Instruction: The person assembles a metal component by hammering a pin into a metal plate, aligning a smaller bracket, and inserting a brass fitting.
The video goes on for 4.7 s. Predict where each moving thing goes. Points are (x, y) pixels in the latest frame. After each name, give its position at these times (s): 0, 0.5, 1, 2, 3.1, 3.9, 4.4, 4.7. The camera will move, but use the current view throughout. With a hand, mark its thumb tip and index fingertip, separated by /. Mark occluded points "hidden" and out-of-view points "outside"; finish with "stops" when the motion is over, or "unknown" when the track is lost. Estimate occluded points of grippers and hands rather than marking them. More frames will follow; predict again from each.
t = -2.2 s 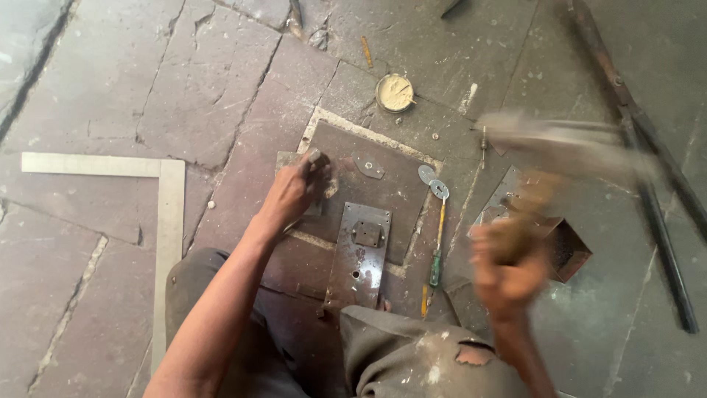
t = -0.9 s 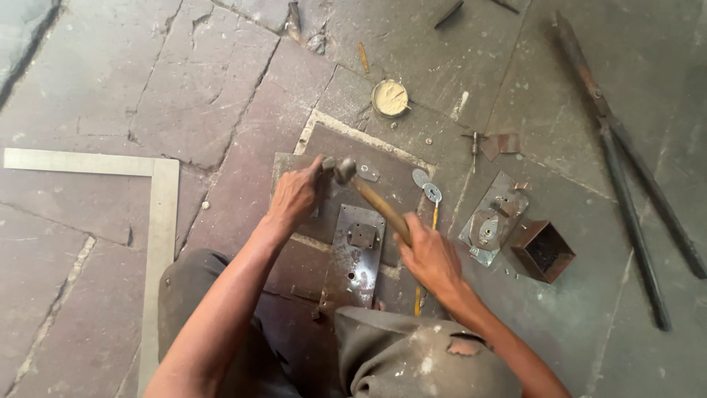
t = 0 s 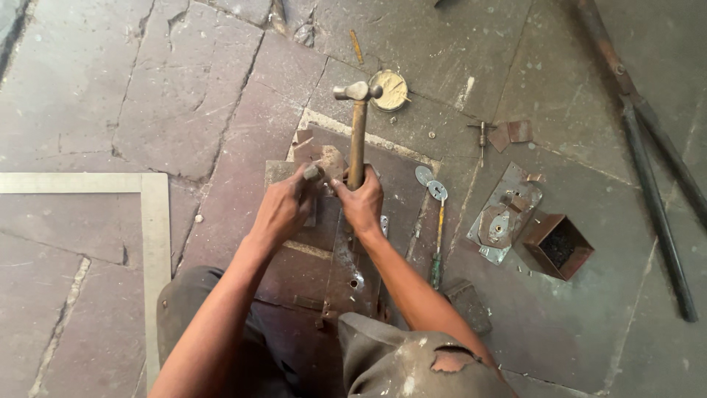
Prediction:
ball-peen hammer with wooden handle: (358, 144) (668, 232) (406, 205) (368, 127) (331, 192) (396, 208) (347, 205) (363, 212)
rusty shaped plate with three holes: (323, 161) (326, 166) (326, 166) (322, 168) (280, 164) (285, 186) (291, 187) (289, 208)
flat tapered steel chisel: (310, 176) (304, 174) (314, 174) (300, 196) hidden (290, 239) stops
left hand: (313, 184)/(319, 170) (311, 182)/(316, 164) (318, 183)/(322, 162) (309, 206)/(312, 197) (284, 186)/(281, 165) (273, 200)/(268, 183) (282, 200)/(282, 181) (268, 191)/(269, 187)
right hand: (334, 182)/(349, 179) (555, 201)/(576, 201) (404, 249)/(420, 239) (346, 168)/(357, 158) (351, 238)/(346, 203) (398, 254)/(416, 213) (354, 242)/(353, 202) (376, 256)/(381, 221)

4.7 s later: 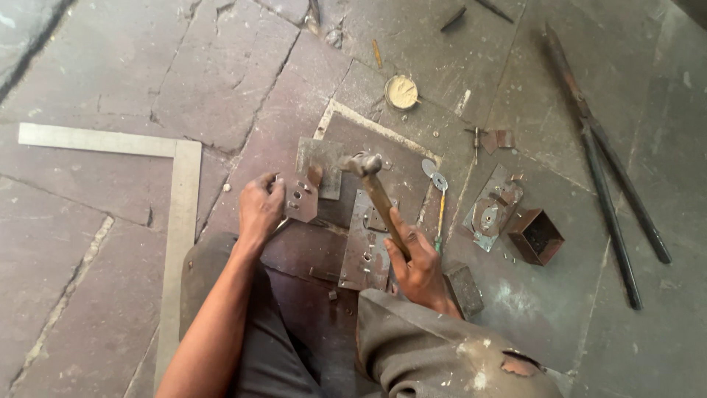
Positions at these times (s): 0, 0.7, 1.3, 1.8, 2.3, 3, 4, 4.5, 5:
ball-peen hammer with wooden handle: (379, 201) (390, 178) (366, 185) (357, 172) (347, 181) (356, 188) (348, 196) (342, 196) (394, 184)
rusty shaped plate with three holes: (300, 198) (316, 177) (320, 176) (318, 174) (321, 178) (318, 164) stops
left hand: (279, 181)/(277, 178) (303, 172)/(291, 161) (301, 173)/(295, 175) (299, 170)/(293, 174) (302, 174)/(296, 177) (300, 167)/(294, 172) (297, 166)/(293, 172) (295, 167)/(290, 172) (315, 182)/(320, 171)
right hand: (388, 243)/(398, 209) (391, 229)/(404, 191) (371, 216)/(381, 187) (367, 219)/(367, 185) (364, 214)/(357, 178) (368, 225)/(366, 194) (364, 229)/(356, 196) (358, 232)/(353, 201) (398, 225)/(409, 190)

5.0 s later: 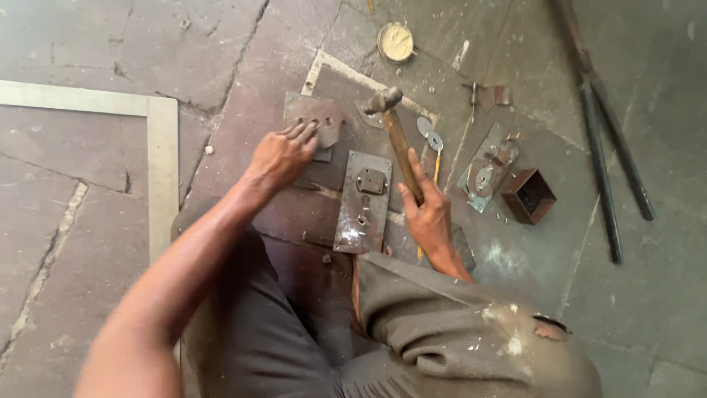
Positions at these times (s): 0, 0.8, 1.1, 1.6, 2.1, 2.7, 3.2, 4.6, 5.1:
ball-peen hammer with wooden handle: (399, 144) (367, 148) (359, 155) (356, 161) (366, 162) (423, 188) (420, 203) stops
rusty shaped plate with three holes: (316, 122) (325, 135) (321, 139) (322, 136) (325, 132) (338, 122) (302, 209) (283, 212) (283, 212)
left hand: (312, 139)/(318, 127) (328, 163)/(317, 104) (326, 166)/(311, 106) (330, 158)/(318, 104) (326, 160)/(315, 104) (333, 145)/(335, 114) (293, 202)/(279, 196) (348, 231)/(355, 218) (351, 224)/(349, 219)
right hand: (401, 188)/(415, 151) (378, 193)/(379, 160) (370, 189)/(376, 157) (374, 193)/(372, 160) (376, 199)/(377, 166) (418, 225)/(431, 194) (371, 210)/(371, 203) (391, 215)/(392, 212) (427, 273)/(435, 264)

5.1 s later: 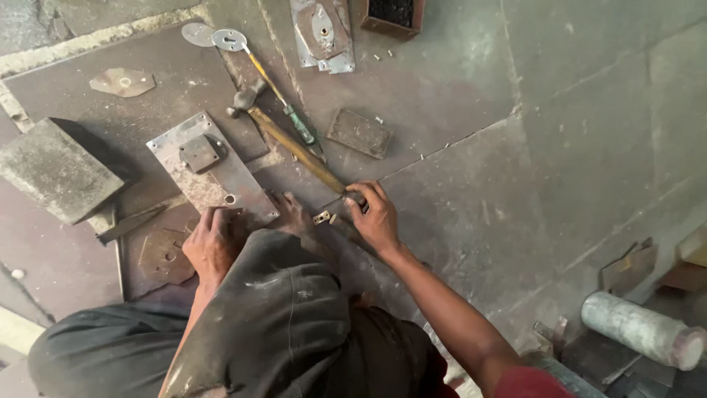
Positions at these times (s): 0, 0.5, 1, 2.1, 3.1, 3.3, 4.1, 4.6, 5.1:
rusty shaped plate with three holes: (166, 255) (166, 255) (199, 248) (240, 203) (251, 193) stops
small brass fitting: (321, 218) (280, 210) (234, 202) (240, 204) stops
left hand: (241, 216)/(235, 213) (238, 223)/(225, 223) (196, 257)/(147, 241) (227, 212)/(224, 222) (232, 199)/(227, 206) (231, 197)/(225, 204) (238, 200)/(234, 205) (237, 200)/(231, 204) (233, 201)/(230, 206)
right hand: (349, 200)/(350, 187) (319, 219)/(318, 207) (240, 207)/(233, 197) (256, 188)/(258, 176) (268, 174)/(277, 177) (273, 175)/(277, 176) (271, 175)/(278, 178) (277, 179)/(280, 180) (275, 179)/(278, 179)

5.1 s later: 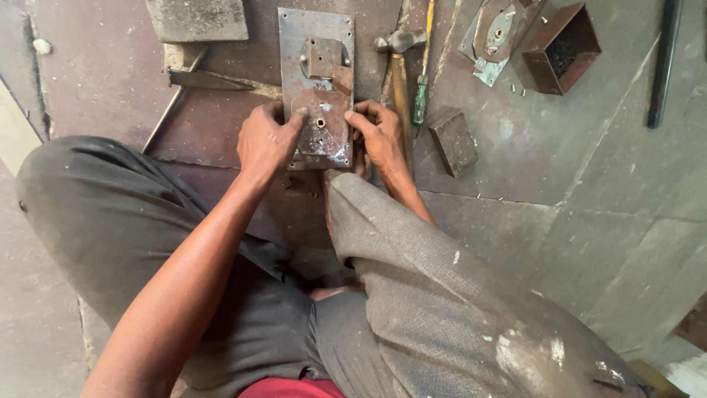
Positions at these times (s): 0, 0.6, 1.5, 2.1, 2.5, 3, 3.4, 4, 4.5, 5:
left hand: (305, 112)/(288, 112) (303, 114)/(290, 111) (303, 119)/(289, 112) (304, 118)/(288, 113) (302, 116)/(287, 112) (302, 115)/(288, 114) (302, 115)/(288, 112) (303, 114)/(288, 112) (285, 110)/(272, 104) (283, 110)/(275, 107)
right hand: (349, 114)/(348, 114) (350, 115)/(349, 116) (346, 108)/(348, 115) (348, 109)/(348, 113) (349, 116)/(348, 115) (351, 116)/(349, 115) (351, 117)/(349, 117) (351, 116)/(351, 111) (329, 95)/(344, 54) (334, 95)/(348, 53)

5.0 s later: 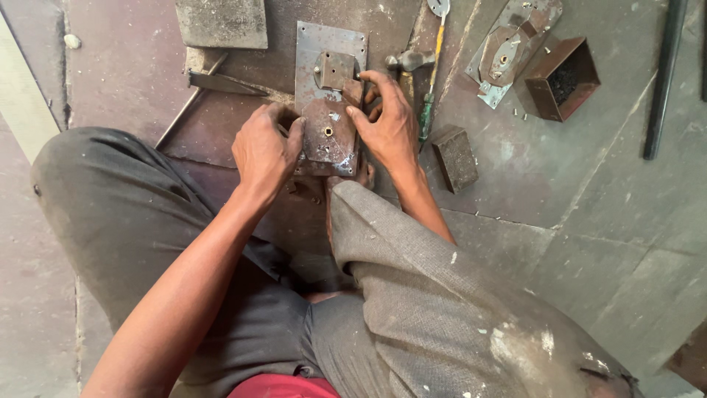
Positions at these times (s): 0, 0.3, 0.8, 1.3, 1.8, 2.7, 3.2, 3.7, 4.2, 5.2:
ball-peen hammer with wooden handle: (410, 97) (410, 97) (410, 97) (410, 97) (410, 97) (439, 111) (420, 130) (439, 155) (407, 146) hidden
rusty shaped plate with three holes: (329, 128) (329, 127) (327, 128) (327, 126) (327, 126) outside (244, 37) stops
steel punch with shiny head: hidden hidden hidden hidden hidden (287, 174) (243, 134) (143, 41) outside (223, 0)
left hand: (300, 122)/(293, 118) (301, 123)/(294, 118) (299, 122)/(292, 118) (297, 120)/(292, 116) (294, 119)/(289, 117) (248, 36)/(260, 8) (283, 177)/(285, 159) (196, 48)/(179, 33) (228, 12)/outside (229, 17)/(221, 1)
right hand: (349, 111)/(365, 72) (352, 107)/(364, 73) (351, 108)/(362, 73) (352, 108)/(362, 75) (353, 109)/(363, 75) (412, 107)/(440, 77) (400, 125)/(422, 98) (412, 149)/(428, 123) (395, 163)/(412, 134) (584, 176)/(647, 143)

